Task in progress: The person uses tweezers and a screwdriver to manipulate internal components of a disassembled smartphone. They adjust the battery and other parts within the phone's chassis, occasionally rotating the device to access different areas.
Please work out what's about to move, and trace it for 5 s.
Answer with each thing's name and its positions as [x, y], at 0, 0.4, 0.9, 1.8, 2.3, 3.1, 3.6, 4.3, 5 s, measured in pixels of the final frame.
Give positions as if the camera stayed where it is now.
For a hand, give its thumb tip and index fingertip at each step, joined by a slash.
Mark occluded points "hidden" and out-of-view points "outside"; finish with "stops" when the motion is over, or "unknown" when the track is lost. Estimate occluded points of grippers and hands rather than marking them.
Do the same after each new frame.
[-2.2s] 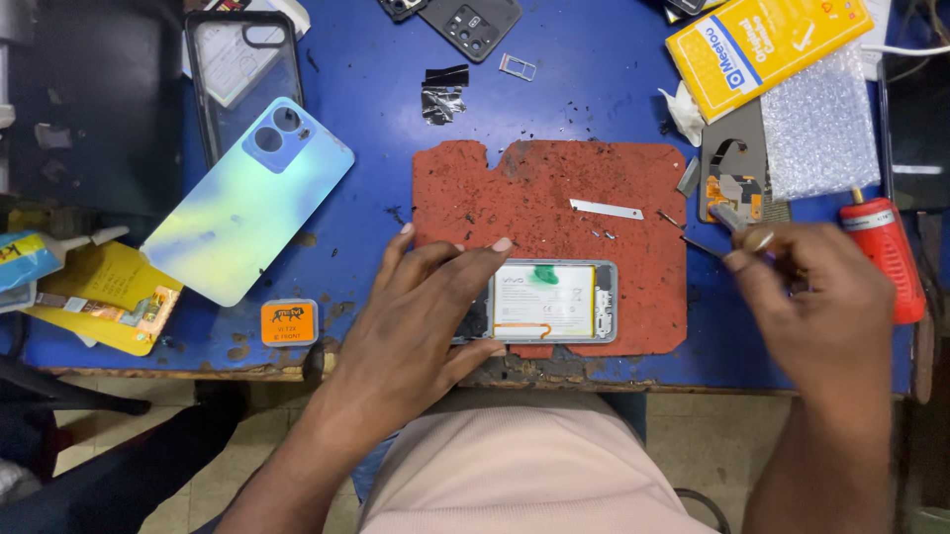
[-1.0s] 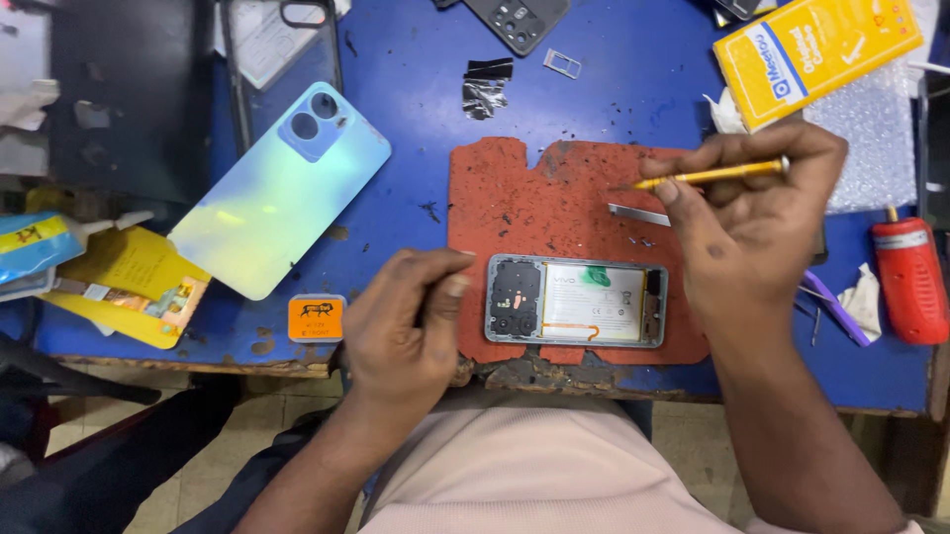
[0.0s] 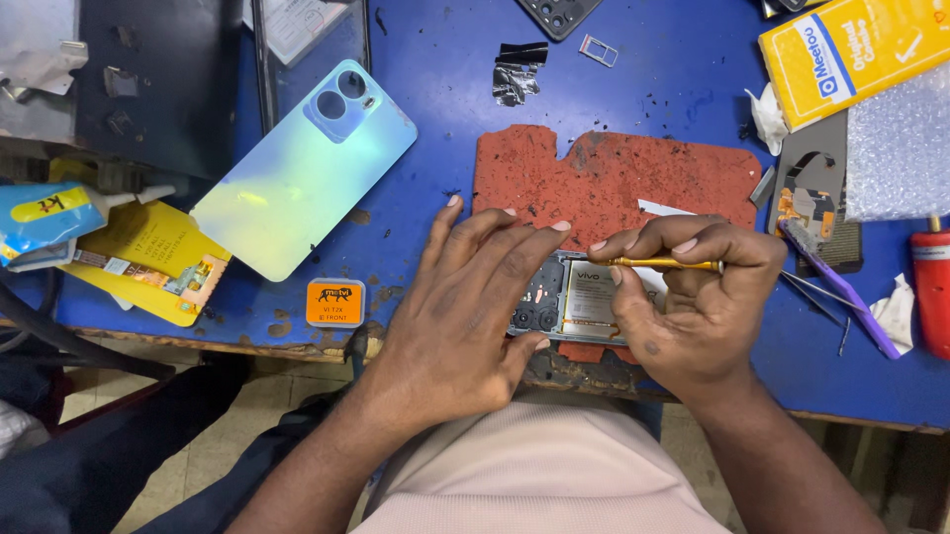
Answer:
gold precision screwdriver: [663, 263] [661, 267] [662, 268] [656, 272] [653, 274] [632, 254] [627, 260] [670, 208] [716, 152]
right hand: [617, 273]/[687, 248] [619, 278]/[686, 257] [621, 275]/[691, 254] [618, 279]/[680, 263] [615, 277]/[675, 261] [591, 257]/[635, 234] [581, 259]/[626, 231] [573, 267]/[605, 243] [675, 161]/[750, 125]

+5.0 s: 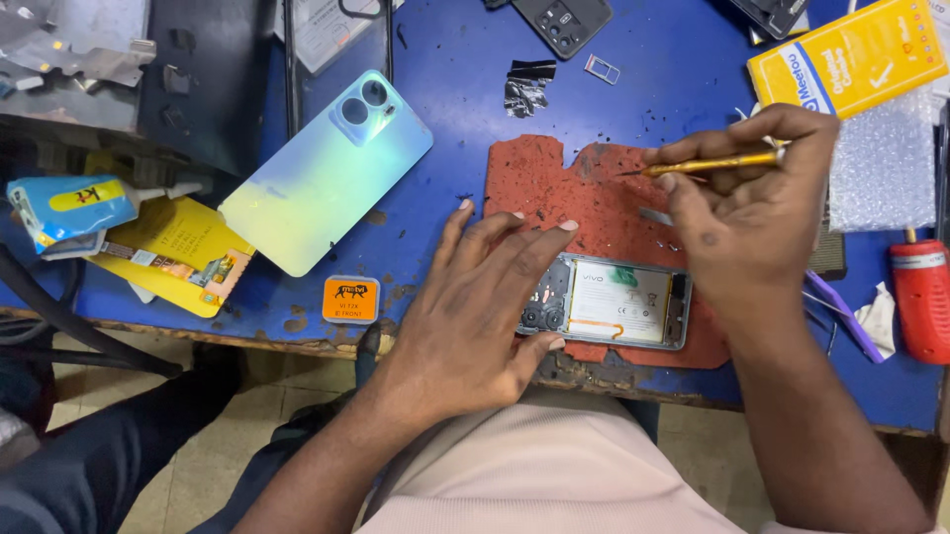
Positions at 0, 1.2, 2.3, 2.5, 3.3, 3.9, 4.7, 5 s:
gold precision screwdriver: [711, 163] [654, 282] [587, 297] [595, 297] [677, 224] [751, 158] [686, 284] [649, 319]
right hand: [673, 172]/[742, 139] [624, 295]/[681, 262] [581, 317]/[582, 291] [577, 309]/[603, 284] [573, 311]/[601, 285] [695, 165]/[769, 133] [645, 293]/[720, 275] [616, 335]/[680, 309]

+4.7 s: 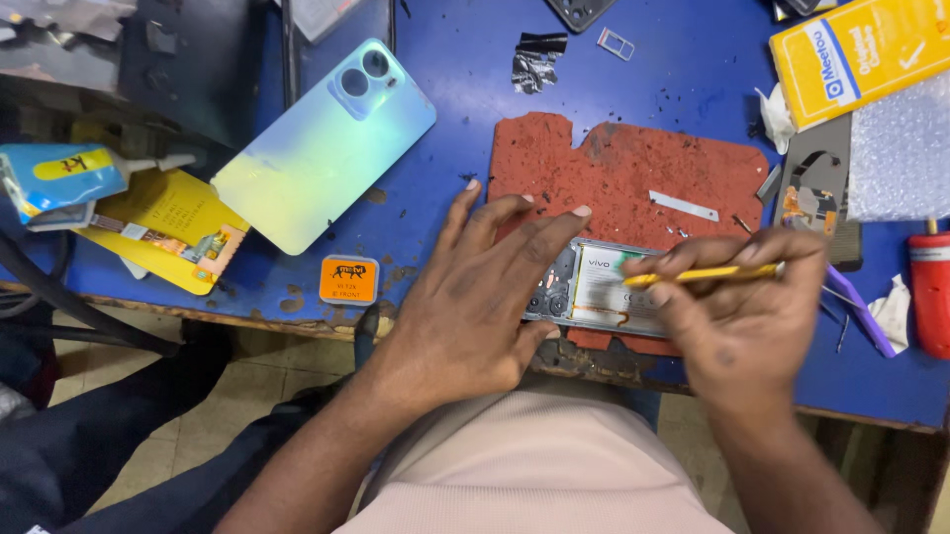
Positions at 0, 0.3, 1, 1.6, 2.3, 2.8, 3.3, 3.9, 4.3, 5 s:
gold precision screwdriver: [704, 273] [663, 309] [664, 311] [657, 333] [636, 334] [621, 334] [677, 246] [747, 138] [751, 201] [655, 272]
left hand: [549, 335]/[577, 209] [547, 333]/[577, 210] [546, 333]/[577, 210] [545, 334]/[575, 211] [547, 334]/[574, 214] [547, 332]/[573, 211] [549, 334]/[576, 214] [558, 340]/[573, 221] [551, 293]/[545, 223] [539, 282]/[536, 269]
right hand: [660, 282]/[741, 264] [628, 325]/[697, 299] [633, 324]/[700, 304] [618, 338]/[675, 329] [582, 342]/[606, 330] [578, 339]/[597, 320] [570, 349]/[590, 329] [711, 145]/[785, 116] [706, 207]/[801, 180] [614, 280]/[693, 261]

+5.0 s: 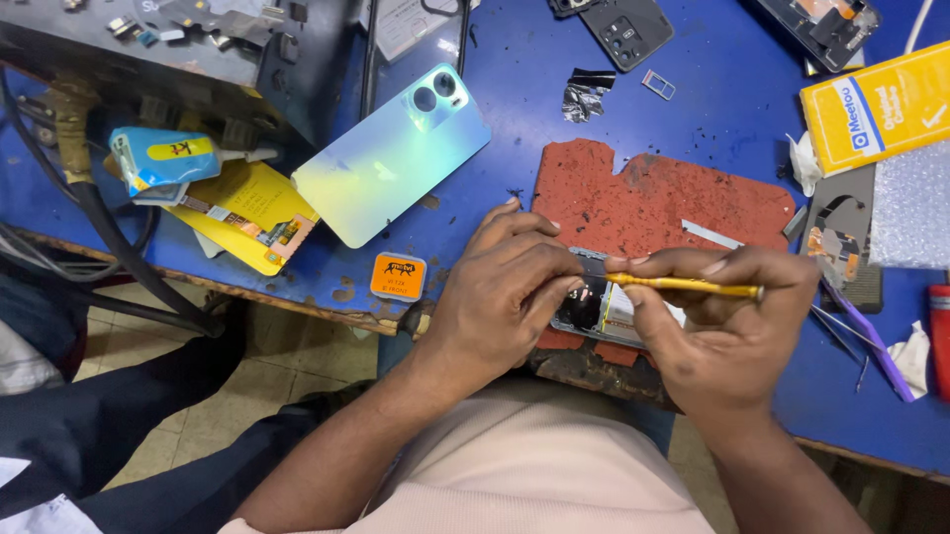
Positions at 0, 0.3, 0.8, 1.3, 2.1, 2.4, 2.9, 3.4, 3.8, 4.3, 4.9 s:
gold precision screwdriver: [684, 283] [679, 273] [674, 265] [651, 266] [637, 246] [632, 239] [621, 247] [598, 254] [839, 120] [791, 212] [677, 290]
left hand: [574, 286]/[573, 273] [569, 285]/[571, 271] [583, 304]/[578, 244] [531, 276]/[560, 221] [568, 340]/[548, 200] [559, 338]/[559, 196] [560, 334]/[563, 194] [558, 338]/[563, 203] [567, 308]/[572, 224] [540, 277]/[554, 263] [568, 302]/[561, 290]
right hand: [644, 289]/[721, 273] [639, 282]/[713, 254] [632, 276]/[708, 245] [613, 266]/[661, 248] [593, 271]/[612, 239] [588, 260]/[612, 235] [584, 260]/[609, 229] [580, 268]/[590, 232] [786, 123]/[869, 91] [738, 231]/[838, 196] [635, 308]/[707, 276]

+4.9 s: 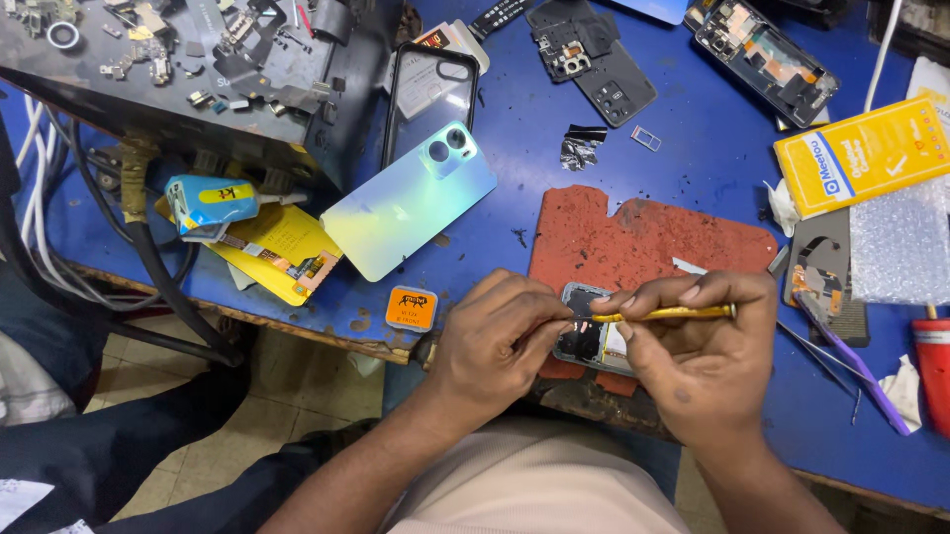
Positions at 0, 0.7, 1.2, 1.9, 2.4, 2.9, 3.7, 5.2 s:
gold precision screwdriver: [663, 313] [651, 321] [628, 352] [611, 344] [594, 345] [658, 284] [758, 191] [657, 315]
left hand: [567, 325]/[560, 313] [572, 339]/[563, 317] [554, 367]/[565, 274] [558, 363]/[562, 270] [554, 363]/[562, 262] [555, 358]/[563, 260] [530, 301]/[538, 283] [564, 315]/[557, 303]
right hand: [628, 330]/[689, 299] [615, 339]/[674, 303] [592, 357]/[615, 352] [584, 352]/[614, 331] [574, 350]/[598, 333] [571, 382]/[562, 352] [723, 199]/[779, 174] [623, 319]/[677, 292]

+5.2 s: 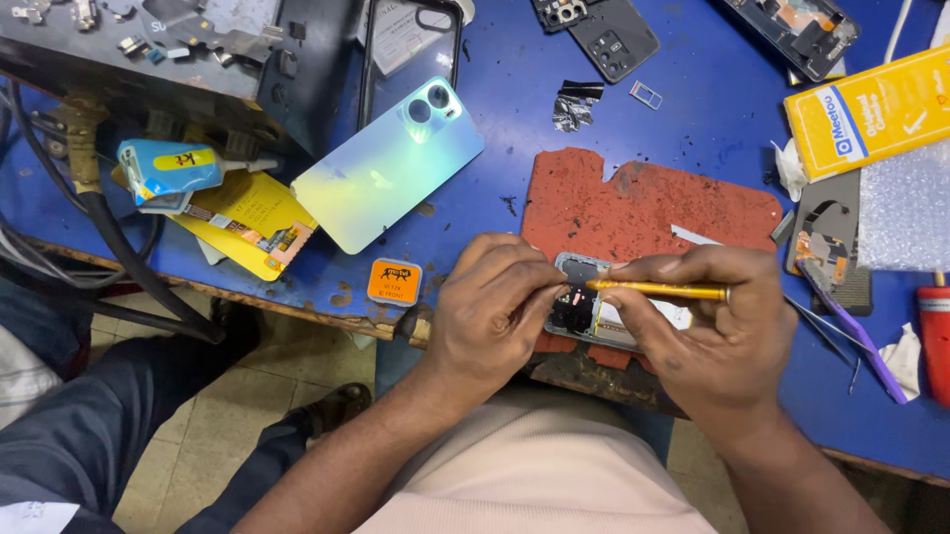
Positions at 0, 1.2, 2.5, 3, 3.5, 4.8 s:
gold precision screwdriver: [659, 289] hidden hidden [752, 172] [742, 203] [659, 283]
left hand: [560, 289]/[554, 277] [512, 291]/[536, 253] [509, 289]/[534, 249] [519, 284]/[544, 247] [549, 276]/[555, 250] [557, 294]/[551, 283]
right hand: [623, 292]/[682, 265] [584, 314]/[586, 289] [567, 305]/[573, 285] [714, 179]/[784, 140] [698, 217]/[774, 183] [626, 292]/[689, 262]

